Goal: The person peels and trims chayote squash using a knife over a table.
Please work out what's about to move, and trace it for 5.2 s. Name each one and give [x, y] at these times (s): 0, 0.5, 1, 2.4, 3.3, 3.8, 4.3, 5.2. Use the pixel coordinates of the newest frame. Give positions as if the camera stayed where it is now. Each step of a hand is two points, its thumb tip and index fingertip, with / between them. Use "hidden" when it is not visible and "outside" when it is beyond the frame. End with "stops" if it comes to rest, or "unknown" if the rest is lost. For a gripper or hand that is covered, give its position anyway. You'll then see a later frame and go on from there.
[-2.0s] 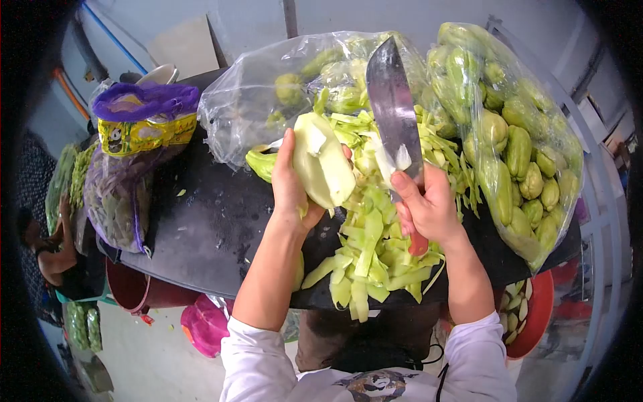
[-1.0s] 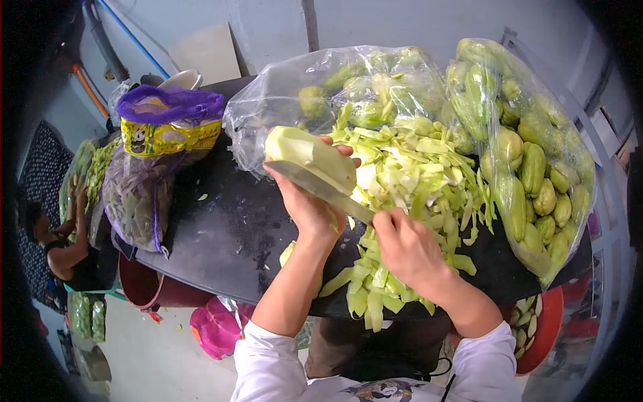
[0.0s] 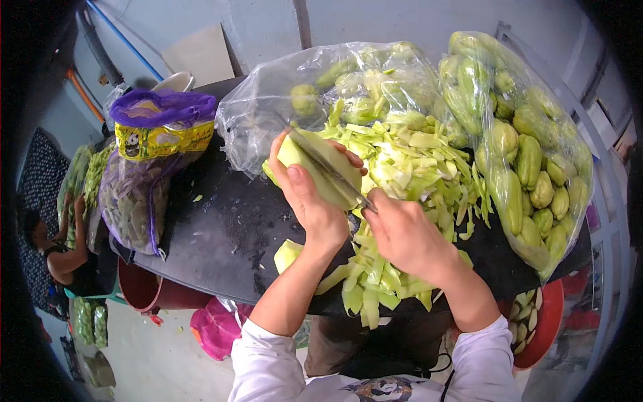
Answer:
large knife with red handle: [334, 174] [358, 176] [361, 175] [354, 153] [356, 165] [357, 175] [380, 160] [367, 167]
peeled chayote half: [318, 169] [303, 165] [306, 170] [331, 176] [327, 170] [322, 170] [318, 165] [310, 167]
left hand: [285, 166]/[306, 138] [258, 158]/[292, 132] [266, 163]/[291, 133] [300, 163]/[318, 137] [299, 154]/[319, 137] [293, 153]/[313, 136] [276, 148]/[312, 135] [268, 149]/[305, 134]
right hand: [369, 215]/[370, 203] [379, 220]/[385, 218] [376, 218]/[379, 217] [365, 207]/[375, 213] [364, 205]/[372, 215] [370, 210]/[379, 226] [389, 201]/[391, 223] [382, 208]/[391, 213]

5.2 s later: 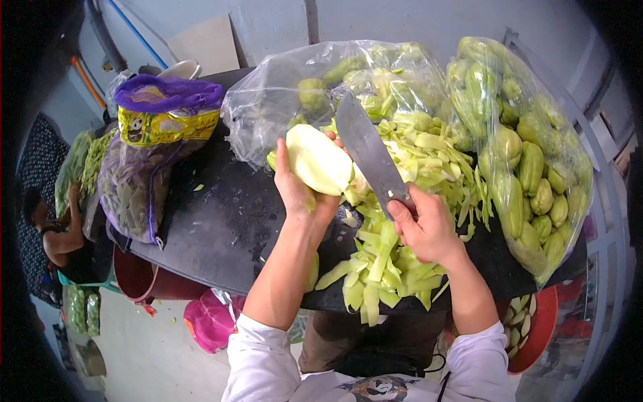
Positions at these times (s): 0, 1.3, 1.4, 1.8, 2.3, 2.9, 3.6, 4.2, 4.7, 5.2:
large knife with red handle: [376, 163] [335, 173] [324, 187] [342, 164] [390, 141] [423, 123] [435, 134] [493, 189] [574, 336] [514, 330]
peeled chayote half: [318, 160] [319, 148] [319, 150] [311, 152] [319, 150] [323, 160] [355, 170] [440, 224] [556, 326] hidden
left hand: [278, 139]/[315, 126] [305, 146]/[310, 138] [308, 147]/[316, 141] [300, 147]/[302, 138] [302, 137]/[308, 133] [318, 139]/[347, 128] [325, 140]/[354, 142] [409, 200]/[412, 180] [292, 326]/[293, 318] [291, 324]/[293, 311]
right hand: [390, 205]/[397, 210] [383, 188]/[401, 191] [374, 197]/[392, 199] [393, 179]/[403, 181] [417, 170]/[429, 171] [436, 171]/[435, 187] [402, 194]/[417, 164] [441, 245]/[462, 196] [556, 329]/[566, 328] [507, 353]/[518, 347]

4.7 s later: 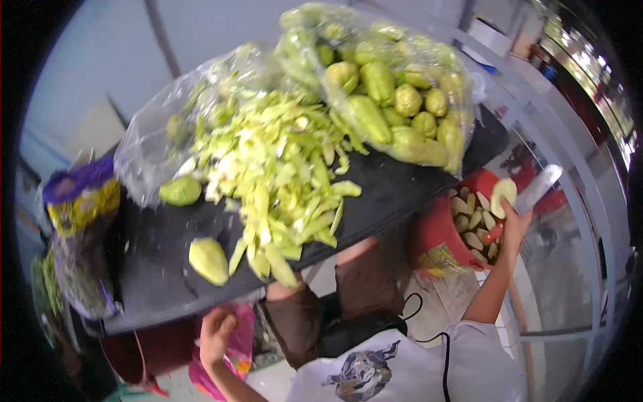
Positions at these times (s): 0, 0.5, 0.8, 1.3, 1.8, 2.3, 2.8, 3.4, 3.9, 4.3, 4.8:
large knife with red handle: [532, 194] [463, 226] [450, 241] [437, 244] [441, 245] [441, 239] [455, 245] [450, 264] [298, 89] [206, 127] [199, 156]
peeled chayote half: [209, 260] [209, 260] [209, 260] [209, 260] [209, 260] [209, 260] [209, 260] [209, 260] [209, 260] [210, 250] [206, 234]
left hand: [234, 318]/[235, 313] [245, 323]/[241, 311] [266, 283]/[262, 269] [259, 301]/[261, 291] [268, 308]/[264, 293] [276, 320]/[272, 303] [278, 325]/[273, 308] [278, 327]/[271, 309] [219, 266]/[189, 251] [223, 251]/[198, 231] [218, 246]/[198, 220]
right hand: [505, 200]/[518, 193] [472, 249]/[480, 239] [459, 268]/[467, 255] [446, 270]/[454, 258] [451, 270]/[460, 257] [455, 269]/[461, 256] [469, 276]/[478, 263] [478, 295]/[483, 274] [311, 150]/[316, 145] [239, 144]/[249, 139] [232, 163]/[239, 156]

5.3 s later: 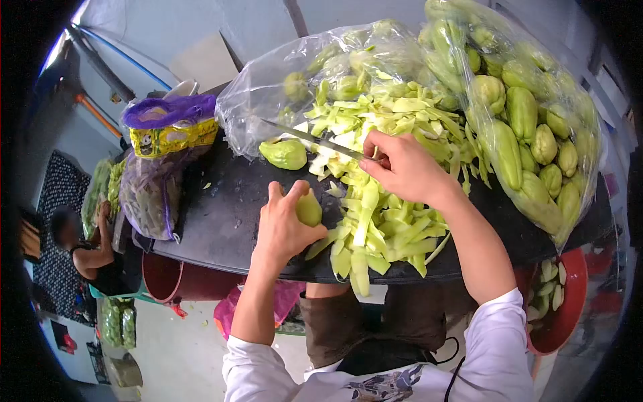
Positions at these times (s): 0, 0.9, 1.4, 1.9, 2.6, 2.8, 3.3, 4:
large knife with red handle: [323, 143] [333, 66] [317, 73] [307, 111] [318, 120] [318, 122] [319, 116] [317, 110]
peeled chayote half: [307, 210] [327, 121] [304, 122] [284, 121] [274, 129] [276, 129] [293, 136] [304, 138]
left hand: [317, 229]/[305, 195] [292, 108]/[323, 102] [275, 113]/[285, 100] [251, 119]/[271, 101] [232, 121]/[262, 101] [233, 122]/[263, 101] [247, 125]/[278, 107] [254, 124]/[284, 112]
right hand: [365, 162]/[373, 156] [328, 145]/[352, 108] [332, 119]/[348, 105] [329, 144]/[340, 149] [344, 151]/[351, 144] [345, 153]/[353, 146] [339, 158]/[351, 152] [333, 156]/[345, 150]

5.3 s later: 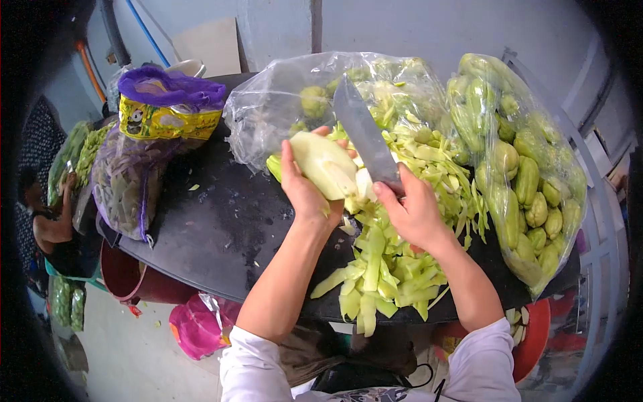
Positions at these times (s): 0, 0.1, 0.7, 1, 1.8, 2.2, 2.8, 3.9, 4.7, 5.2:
large knife with red handle: [368, 141] [353, 144] [312, 197] [310, 192] [306, 172] [319, 163] [378, 131] [309, 199] [297, 183] [295, 172]
peeled chayote half: [323, 165] [307, 161] [289, 162] [303, 166] [325, 167] [323, 167] [340, 167] [292, 168] [309, 170] [314, 169]
left hand: [285, 142]/[326, 130] [267, 146]/[306, 128] [240, 158]/[279, 132] [255, 158]/[296, 138] [282, 154]/[317, 139] [279, 147]/[321, 135] [307, 137]/[350, 138] [245, 163]/[286, 139] [269, 161]/[305, 143] [266, 164]/[307, 141]
right hand: [379, 183]/[385, 174] [382, 196]/[388, 189] [370, 225]/[369, 219] [367, 220]/[368, 217] [365, 213]/[364, 206] [366, 208]/[367, 194] [400, 175]/[406, 172] [367, 226]/[370, 223] [359, 214]/[361, 209] [355, 210]/[356, 204]

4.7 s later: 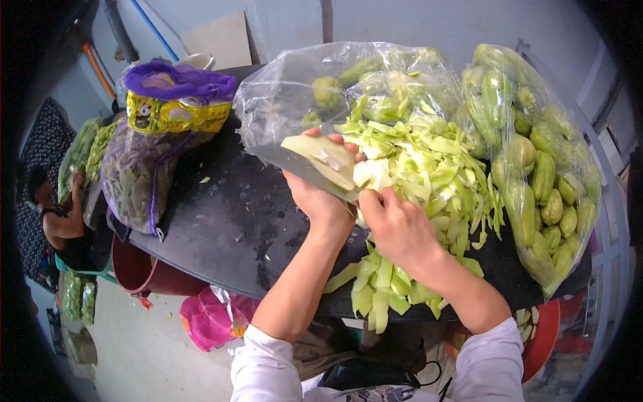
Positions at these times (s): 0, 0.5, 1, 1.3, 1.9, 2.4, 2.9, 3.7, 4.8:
large knife with red handle: [309, 175] [307, 164] [332, 154] [349, 153] [374, 161] [367, 158] [364, 146] [368, 142] [390, 136]
peeled chayote half: [321, 162] [326, 161] [331, 161] [329, 166] [319, 160] [325, 166] [343, 175] [350, 166] [335, 156]
left hand: [280, 152]/[317, 134] [276, 156]/[319, 131] [281, 146]/[332, 127] [290, 145]/[337, 128] [272, 141]/[324, 117] [275, 150]/[324, 122] [302, 149]/[370, 138] [319, 135]/[361, 145] [298, 130]/[346, 124]
right hand: [374, 207]/[375, 203] [370, 204]/[370, 197] [374, 200]/[379, 190] [378, 200]/[382, 180] [397, 194]/[401, 207] [387, 199]/[391, 204] [380, 193]/[383, 195] [372, 189]/[378, 192] [390, 189]/[396, 184]

